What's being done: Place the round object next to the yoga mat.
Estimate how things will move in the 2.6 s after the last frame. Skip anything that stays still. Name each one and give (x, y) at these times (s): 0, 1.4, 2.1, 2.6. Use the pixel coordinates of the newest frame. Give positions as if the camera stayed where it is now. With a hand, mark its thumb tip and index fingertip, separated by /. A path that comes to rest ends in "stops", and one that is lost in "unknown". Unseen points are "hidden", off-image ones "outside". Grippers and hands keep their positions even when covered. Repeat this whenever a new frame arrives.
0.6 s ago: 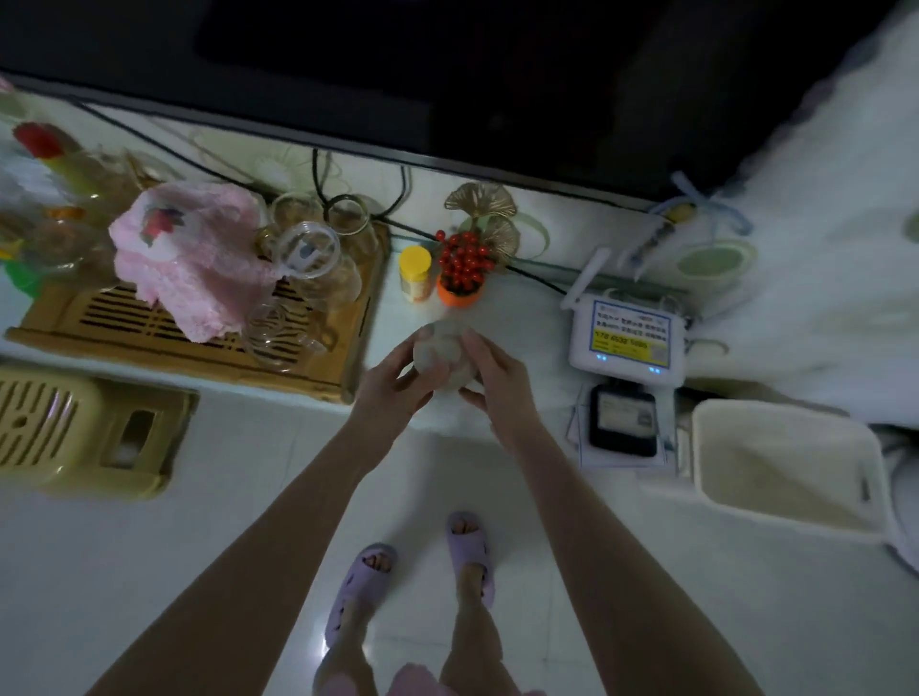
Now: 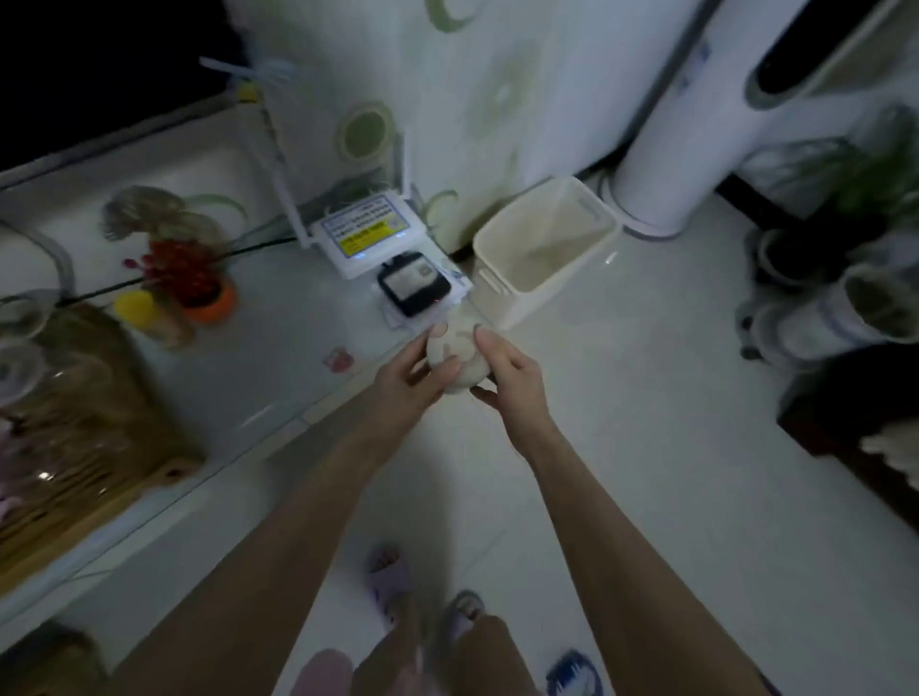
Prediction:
round beige patterned object: (458, 353) (800, 659) (669, 593) (643, 580)
left hand: (462, 358)/(457, 329) (800, 666)/(813, 643) (669, 595)/(676, 583) (641, 581)/(647, 571)
right hand: (479, 332)/(459, 332) (827, 672)/(802, 651) (684, 599)/(674, 588) (654, 585)/(647, 576)

